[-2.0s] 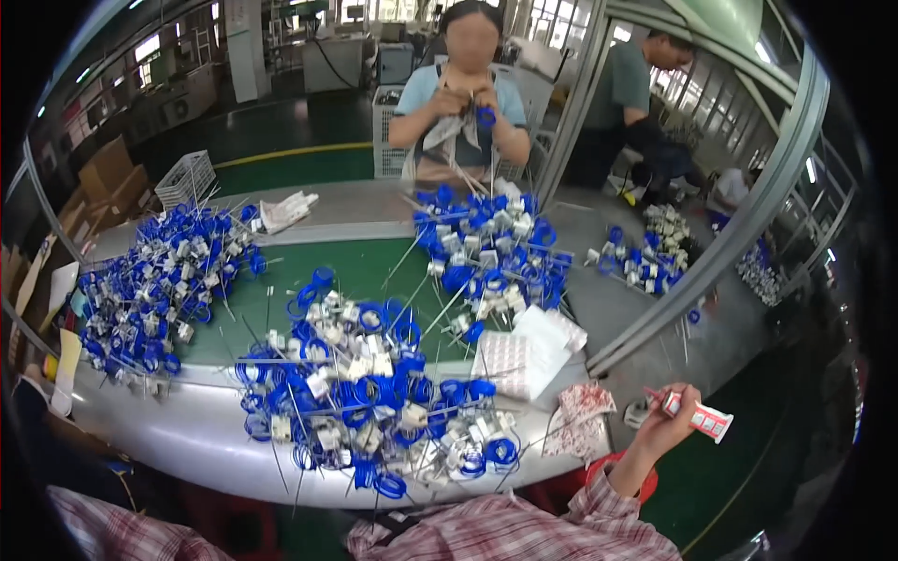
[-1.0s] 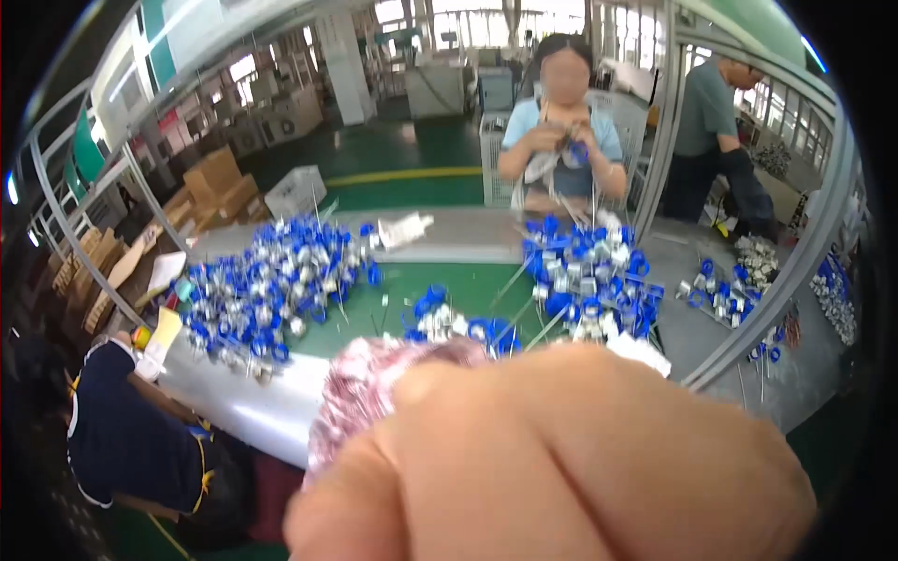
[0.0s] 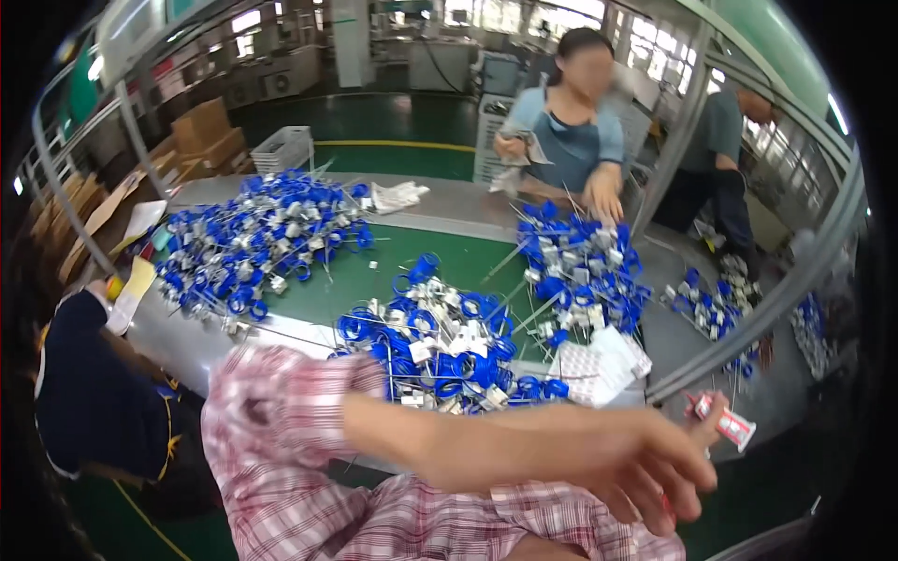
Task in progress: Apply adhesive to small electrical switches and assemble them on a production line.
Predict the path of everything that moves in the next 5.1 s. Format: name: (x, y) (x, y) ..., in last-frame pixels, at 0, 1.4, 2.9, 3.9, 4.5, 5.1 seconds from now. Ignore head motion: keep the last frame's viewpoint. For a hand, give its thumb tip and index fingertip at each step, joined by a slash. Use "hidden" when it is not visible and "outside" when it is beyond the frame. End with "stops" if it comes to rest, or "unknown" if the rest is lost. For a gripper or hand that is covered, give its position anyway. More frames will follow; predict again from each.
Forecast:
red and white adhesive tube: (725, 422) (707, 424) (722, 382) (672, 378) (645, 389) (624, 387)
white switch with blue coil and probe: hidden hidden (389, 175) (612, 358) (517, 365) (522, 376)
left hand: (687, 408)/(692, 512) (430, 288)/(437, 277) (390, 205)/(369, 163) (549, 428)/(556, 388) (543, 381)/(520, 326) (550, 392)/(536, 342)
right hand: (722, 391)/(713, 391) (705, 401)/(695, 402) (719, 357)/(707, 351) (682, 332)/(666, 315) (699, 389)/(652, 366) (666, 364)/(626, 374)

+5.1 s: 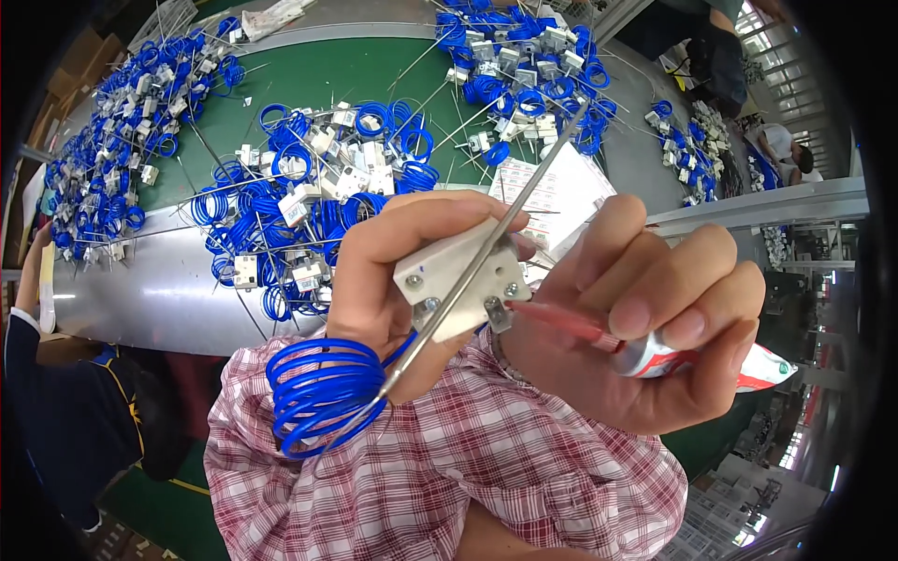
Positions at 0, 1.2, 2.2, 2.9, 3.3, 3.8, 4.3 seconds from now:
red and white adhesive tube: (681, 359) (624, 315) (720, 403) (700, 405) (694, 415) (690, 425) (711, 408)
white switch with blue coil and probe: (457, 282) (563, 311) (524, 352) (518, 337) (509, 324) (510, 330) (515, 332)
left hand: (516, 307)/(484, 208) (563, 363)/(556, 248) (547, 377)/(508, 319) (507, 352)/(506, 315) (541, 363)/(492, 285) (547, 373)/(519, 306) (553, 380)/(525, 306)
right hand: (762, 337)/(698, 341) (609, 295)/(604, 296) (752, 392)/(692, 395) (731, 415)/(669, 392) (715, 431)/(654, 383) (708, 457)/(648, 396) (709, 440)/(645, 390)

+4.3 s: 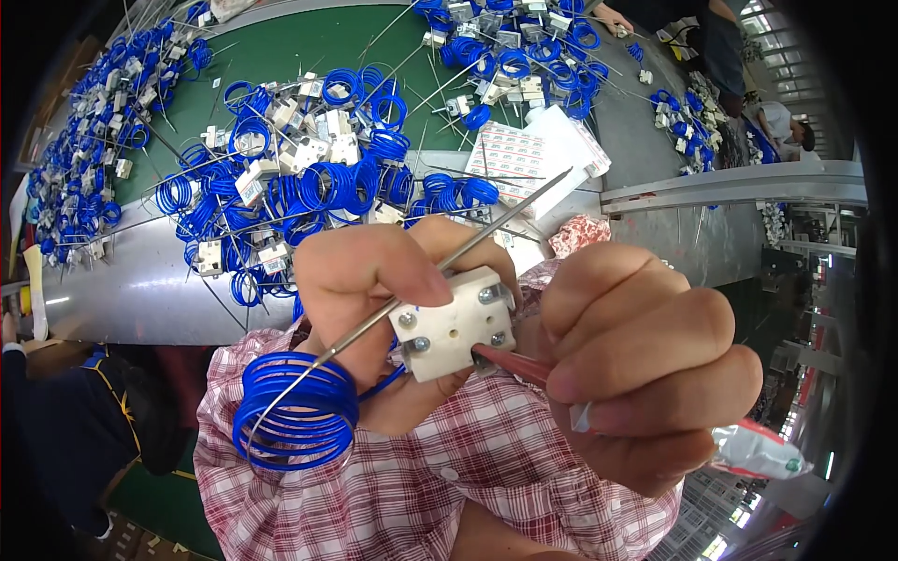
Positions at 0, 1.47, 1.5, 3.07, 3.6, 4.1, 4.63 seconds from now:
red and white adhesive tube: (709, 440) (739, 425) (744, 409) (652, 206) (643, 205) (633, 198) (632, 195)
white switch with blue coil and probe: (450, 325) (465, 342) (460, 332) hidden hidden hidden hidden
white switch with blue coil and probe: hidden hidden hidden hidden (192, 94) (174, 78) (193, 61)
left hand: (506, 383)/(458, 293) (493, 375)/(450, 255) (486, 364)/(448, 260) (219, 128)/(217, 123) (198, 106)/(194, 87) (187, 68)/(176, 68) (205, 68)/(203, 44)
right hand: (701, 482)/(621, 407) (745, 455)/(665, 410) (740, 446)/(661, 402) (662, 177)/(660, 201) (645, 181)/(649, 192) (633, 177)/(635, 181) (630, 171)/(632, 187)

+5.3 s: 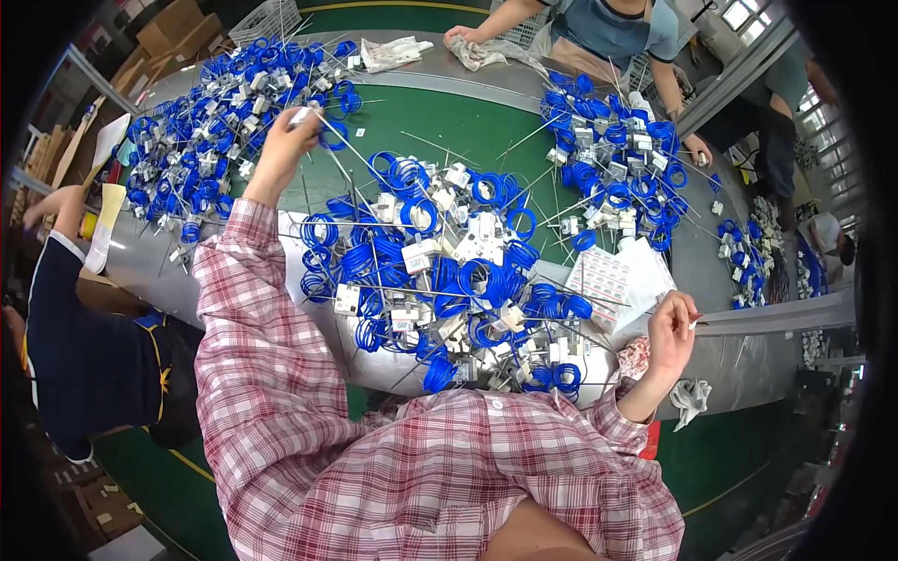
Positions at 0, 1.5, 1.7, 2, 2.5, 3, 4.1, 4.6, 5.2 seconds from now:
red and white adhesive tube: (692, 324) (740, 378) (727, 457) (713, 487) (699, 489) (698, 494) (695, 523) (703, 500) (705, 492)
white switch with blue coil and probe: (305, 119) (429, 484) (560, 469) (571, 443) (565, 433) (563, 428) (562, 427) (547, 421) (548, 426)
left hand: (318, 115)/(316, 111) (392, 535)/(462, 391) (507, 522)/(592, 384) (479, 493)/(605, 359) (434, 480)/(598, 359) (401, 453)/(598, 358) (412, 418)/(596, 375) (481, 420)/(587, 363) (463, 441)/(583, 363)
right hand: (695, 305)/(694, 310) (771, 356)/(750, 378) (764, 425)/(732, 452) (753, 465)/(713, 479) (742, 478)/(689, 481) (732, 494)/(684, 480) (696, 532)/(654, 501) (709, 508)/(663, 487) (712, 515)/(660, 494)

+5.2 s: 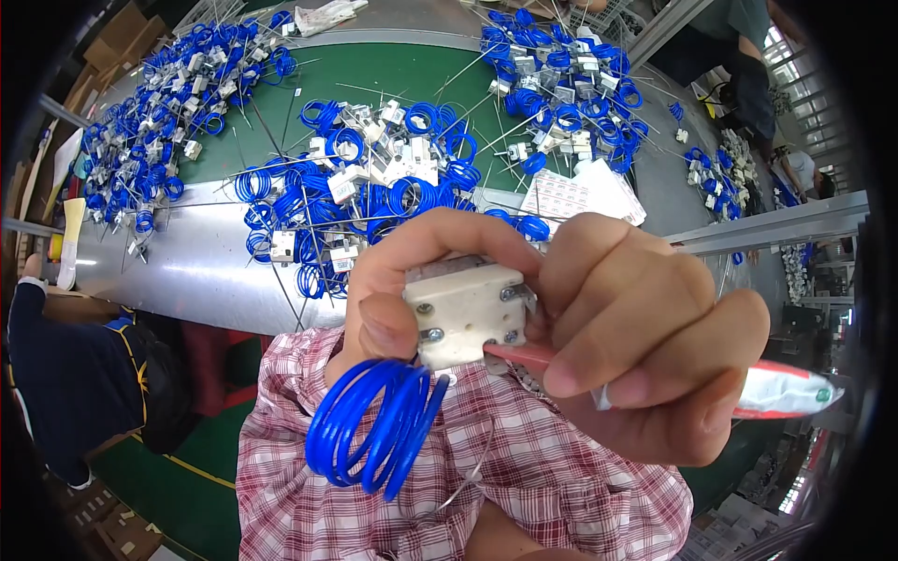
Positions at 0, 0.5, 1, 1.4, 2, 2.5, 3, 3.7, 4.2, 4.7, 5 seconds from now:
red and white adhesive tube: (730, 390) (701, 457) (685, 467) (708, 424) (723, 230) (683, 177) (642, 188) (672, 235) (668, 221) (750, 243) (758, 291)
white switch with blue coil and probe: (464, 317) (470, 308) (483, 294) (489, 289) (125, 226) hidden hidden hidden hidden hidden hidden
white switch with blue coil and probe: hidden hidden hidden hidden hidden hidden hidden (360, 60) (172, 54) (291, 127) (323, 136)
left hand: (319, 322)/(516, 246) (364, 307)/(523, 239) (380, 271)/(532, 240) (383, 265)/(533, 234) (101, 243)/(105, 228) (131, 203)/(128, 217) (200, 17)/outside (360, 72)/(360, 61) (173, 22)/(187, 19) (296, 148)/(276, 84) (319, 171)/(293, 100)
right hand: (750, 431)/(653, 402) (714, 456)/(632, 412) (698, 473)/(617, 401) (727, 425)/(650, 389) (732, 186)/(709, 192) (687, 148)/(664, 151) (654, 167)/(633, 167) (676, 232)/(660, 217) (675, 217)/(659, 204) (777, 236)/(766, 194) (785, 289)/(778, 251)

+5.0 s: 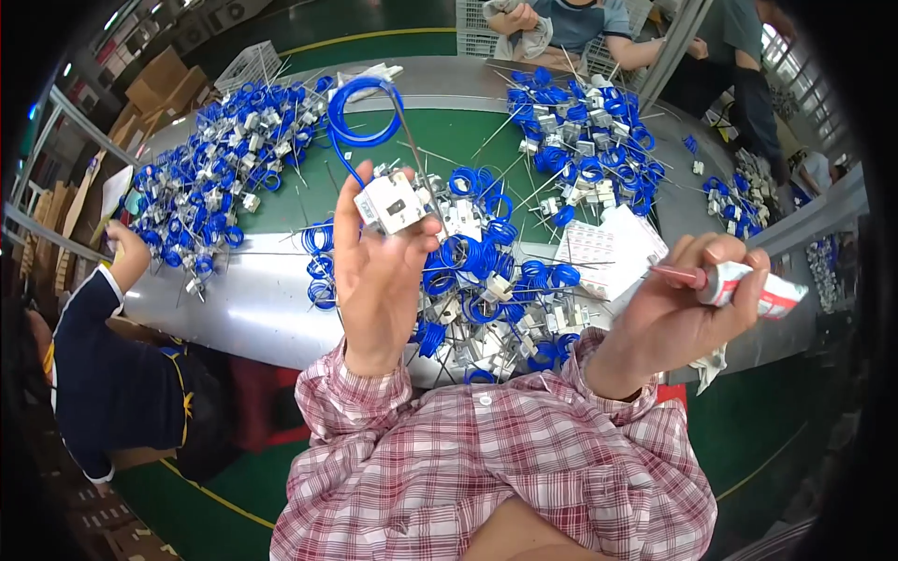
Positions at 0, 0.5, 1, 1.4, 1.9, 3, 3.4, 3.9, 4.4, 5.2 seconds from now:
red and white adhesive tube: (744, 289) (676, 295) (660, 277) (651, 273) (649, 285) (643, 295) (643, 295) (644, 285) (618, 260) (643, 279)
white switch with blue coil and probe: (394, 203) (433, 251) (491, 281) (512, 279) (513, 284) (519, 280) (521, 276) (518, 273) (515, 287) (516, 296)
left hand: (395, 230)/(366, 173) (457, 260)/(409, 221) (530, 291)/(461, 198) (561, 314)/(481, 188) (569, 320)/(488, 185) (582, 319)/(494, 192) (558, 281)/(486, 194) (538, 268)/(509, 208) (542, 288)/(508, 214) (481, 272)/(511, 274)
right hand: (768, 281)/(756, 251) (695, 284)/(682, 254) (686, 272)/(667, 234) (686, 271)/(664, 223) (689, 290)/(663, 234) (700, 316)/(650, 251) (701, 321)/(656, 243) (694, 304)/(653, 244) (655, 282)/(614, 237) (690, 286)/(648, 244)

